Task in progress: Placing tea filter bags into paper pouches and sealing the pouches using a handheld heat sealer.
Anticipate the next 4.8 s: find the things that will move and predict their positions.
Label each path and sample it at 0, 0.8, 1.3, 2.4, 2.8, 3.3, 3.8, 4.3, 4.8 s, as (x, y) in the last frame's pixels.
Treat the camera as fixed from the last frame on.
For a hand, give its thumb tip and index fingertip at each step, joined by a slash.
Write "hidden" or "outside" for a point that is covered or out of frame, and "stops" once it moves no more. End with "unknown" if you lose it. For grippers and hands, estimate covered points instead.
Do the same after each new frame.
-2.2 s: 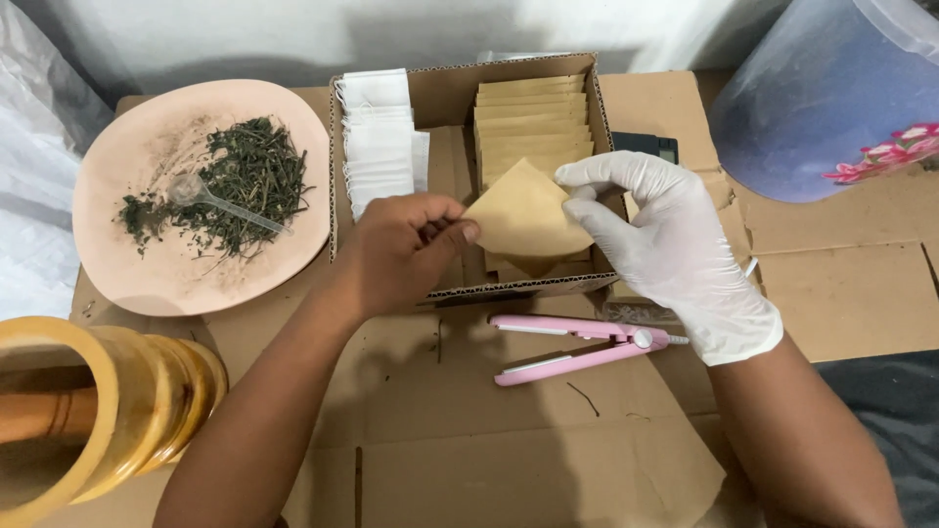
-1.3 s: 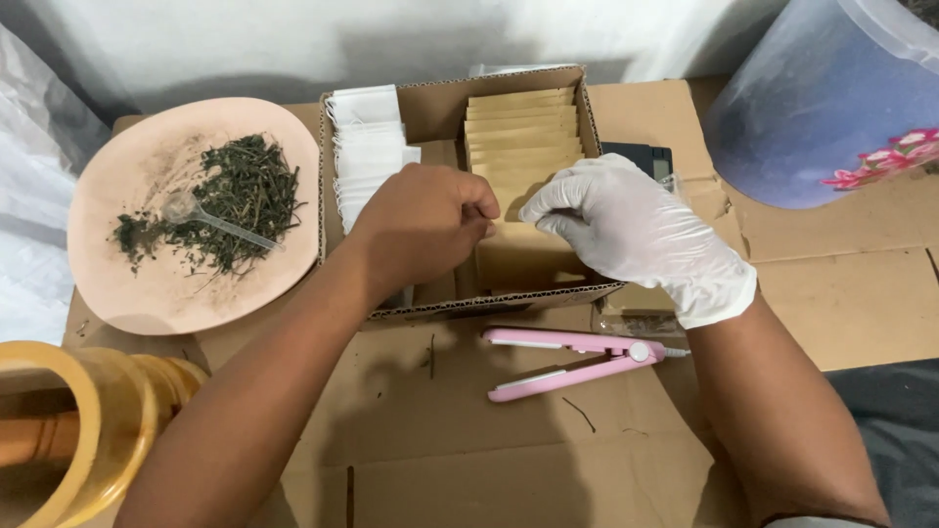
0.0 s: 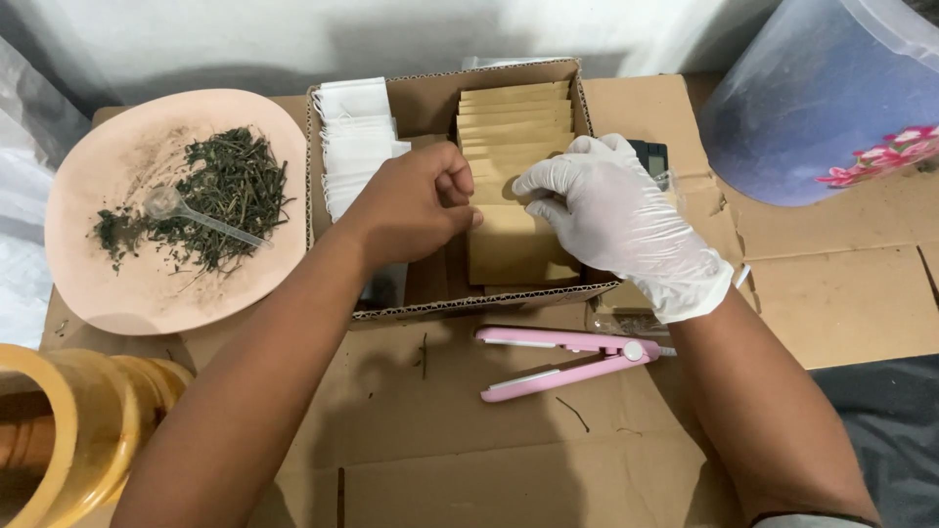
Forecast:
filled brown paper pouch: (522, 243) (517, 244) (513, 218) (506, 212) (506, 207) (508, 213) stops
left hand: (467, 216)/(467, 196) (468, 242)/(463, 210) (476, 230)/(465, 183) (469, 231)/(461, 179) (467, 222)/(457, 173) (469, 223)/(456, 174) (471, 222)/(462, 180) (471, 227)/(463, 177) (480, 225)/(462, 174)
right hand: (539, 211)/(532, 201) (525, 248)/(522, 205) (543, 246)/(544, 188) (547, 243)/(549, 182) (547, 235)/(556, 178) (541, 235)/(550, 163) (550, 225)/(551, 173) (553, 227)/(551, 168) (554, 214)/(552, 158)

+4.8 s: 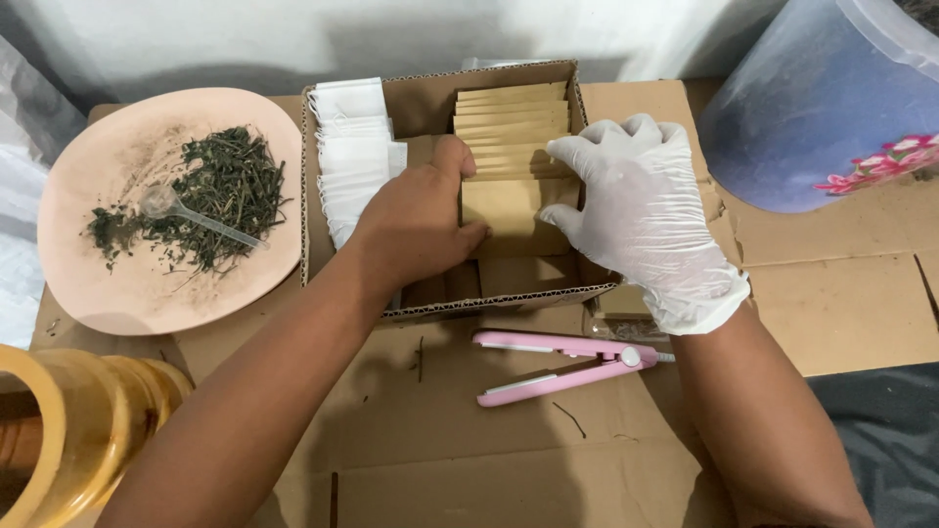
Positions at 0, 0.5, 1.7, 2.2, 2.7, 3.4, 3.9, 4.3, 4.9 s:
filled brown paper pouch: (515, 217) (516, 217) (528, 216) (526, 215) (541, 215) stops
empty brown paper pouch: hidden hidden hidden hidden (656, 246) (656, 246) (656, 246) (656, 240) (704, 255)
left hand: (480, 227)/(463, 176) (504, 230)/(511, 163) (556, 277)/(533, 168) (552, 260)/(519, 164) (604, 290)/(612, 227) (625, 296)/(610, 283) (627, 296)/(609, 296) (637, 289)/(640, 268) (662, 333)/(668, 207)
right hand: (554, 217)/(554, 161) (535, 209)/(528, 165) (541, 236)/(536, 178) (542, 236)/(536, 189) (647, 225)/(625, 203) (682, 328)/(657, 300) (657, 316)/(655, 296) (673, 294)/(656, 266) (740, 223)/(705, 205)

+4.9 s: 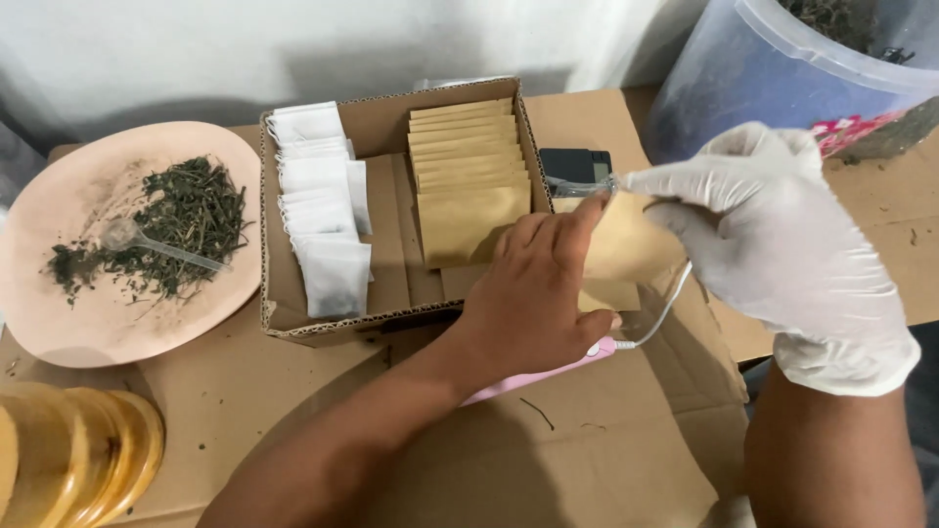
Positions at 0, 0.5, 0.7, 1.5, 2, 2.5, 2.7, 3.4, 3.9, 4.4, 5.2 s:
empty brown paper pouch: (628, 239) (548, 213) (504, 221) (476, 214) (467, 219) (449, 215) stops
white tea filter bag: (335, 279) (335, 279) (335, 279) (335, 279) (335, 279) (335, 279) (340, 277) (357, 270) (369, 274) (401, 234) (445, 247)
left hand: (610, 320)/(601, 201) (519, 254)/(508, 235) (480, 259)/(470, 248) (456, 259)/(443, 251) (456, 259)/(442, 248) (446, 259)/(432, 229) (410, 251)/(404, 225) (314, 266)/(327, 241) (320, 271)/(319, 221) (379, 268)/(353, 187) (414, 270)/(395, 290)
right hand: (665, 210)/(630, 196) (579, 171)/(567, 153) (528, 188)/(502, 164) (503, 186)/(478, 174) (501, 193)/(478, 159) (495, 204)/(468, 166) (463, 236)/(433, 206) (365, 265)/(339, 266) (375, 263)/(368, 268) (420, 243)/(398, 252) (523, 385)/(514, 352)

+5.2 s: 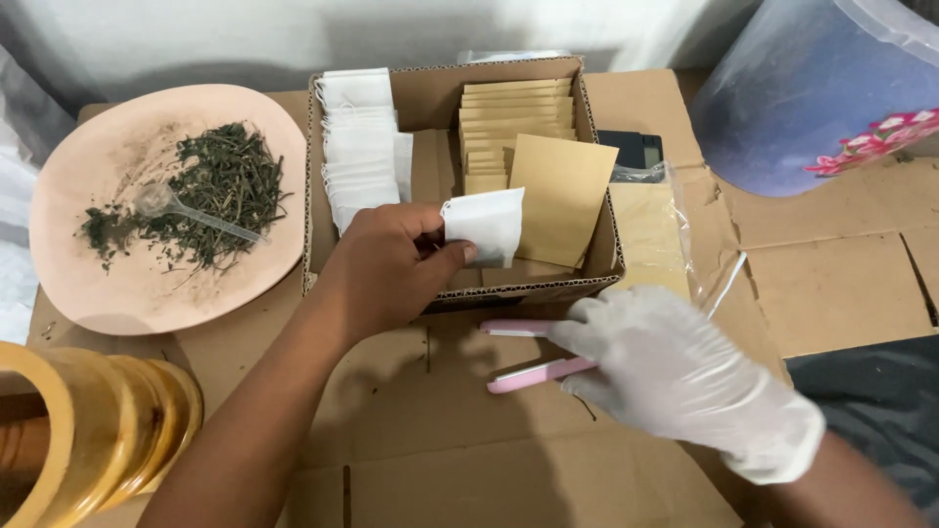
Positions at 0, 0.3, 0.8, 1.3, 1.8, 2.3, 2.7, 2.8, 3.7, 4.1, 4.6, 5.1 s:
white tea filter bag: (484, 227) (486, 237) (487, 240) (486, 243) (483, 244) (483, 246) (482, 247) (482, 248) (479, 249) (479, 249) (475, 246) (470, 249)
pink handheld heat sealer: (575, 349) (578, 350) (634, 208) (526, 233) (524, 226) (524, 229) (524, 229) (524, 230) (523, 230) (525, 231) (517, 221) (518, 223)
left hand: (464, 250)/(444, 270) (467, 245)/(467, 251) (463, 254)/(470, 257) (449, 255)/(469, 245) (426, 272)/(443, 268) (440, 263)/(435, 274) (450, 259)/(446, 269) (449, 259)/(444, 271) (459, 263)/(460, 250) (482, 271)/(480, 212) (463, 243)/(465, 202) (481, 264)/(463, 236)
right hand: (570, 373)/(562, 339) (570, 389)/(571, 334) (630, 269)/(581, 176) (476, 271)/(516, 169) (490, 245)/(506, 179) (477, 252)/(506, 196) (478, 254)/(507, 196) (478, 255)/(509, 197) (479, 252)/(508, 203) (488, 248)/(508, 198) (493, 232)/(509, 187) (497, 235)/(525, 216)

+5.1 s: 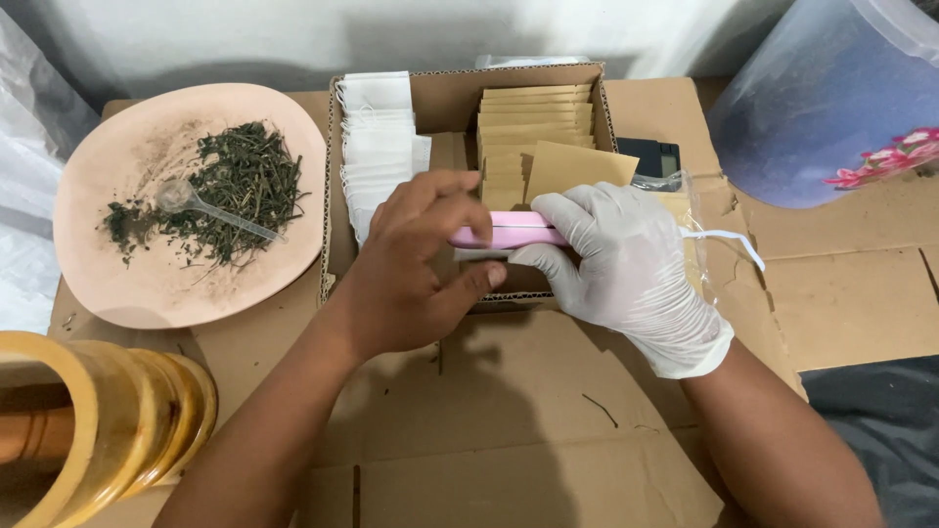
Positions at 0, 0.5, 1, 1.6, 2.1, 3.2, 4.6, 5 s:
left hand: (503, 269)/(484, 240) (507, 272)/(471, 298) (511, 276)/(479, 294) (510, 277)/(483, 291) stops

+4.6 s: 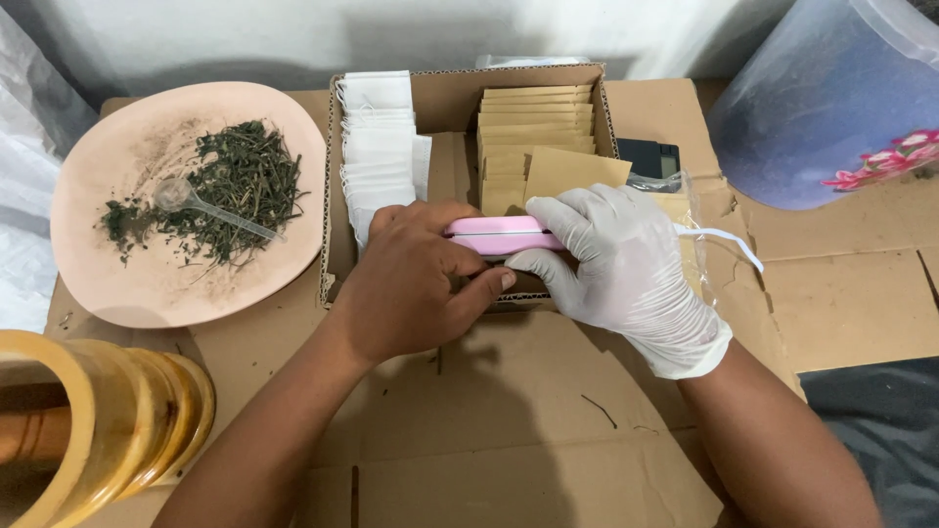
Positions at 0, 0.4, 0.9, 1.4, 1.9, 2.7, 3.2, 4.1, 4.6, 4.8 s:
pink handheld heat sealer: (536, 233) (536, 233) (535, 233) (537, 227) (534, 231) (533, 232) (533, 230) (565, 215) (593, 364) (581, 359)
left hand: (508, 278)/(486, 294) (509, 279)/(487, 293) (507, 280)/(482, 295) (493, 281)/(459, 267) (467, 251)/(460, 185) (470, 255)/(478, 210) (462, 252)/(471, 202) (468, 255)/(450, 171) (474, 257)/(464, 199) (474, 259)/(471, 220)
right hand: (521, 243)/(534, 210) (523, 243)/(534, 209) (513, 247)/(534, 211) (515, 242)/(535, 206) (509, 249)/(530, 207) (510, 248)/(532, 210) (509, 249)/(531, 205) (553, 254)/(571, 182) (592, 381)/(601, 360) (579, 380)/(592, 358)

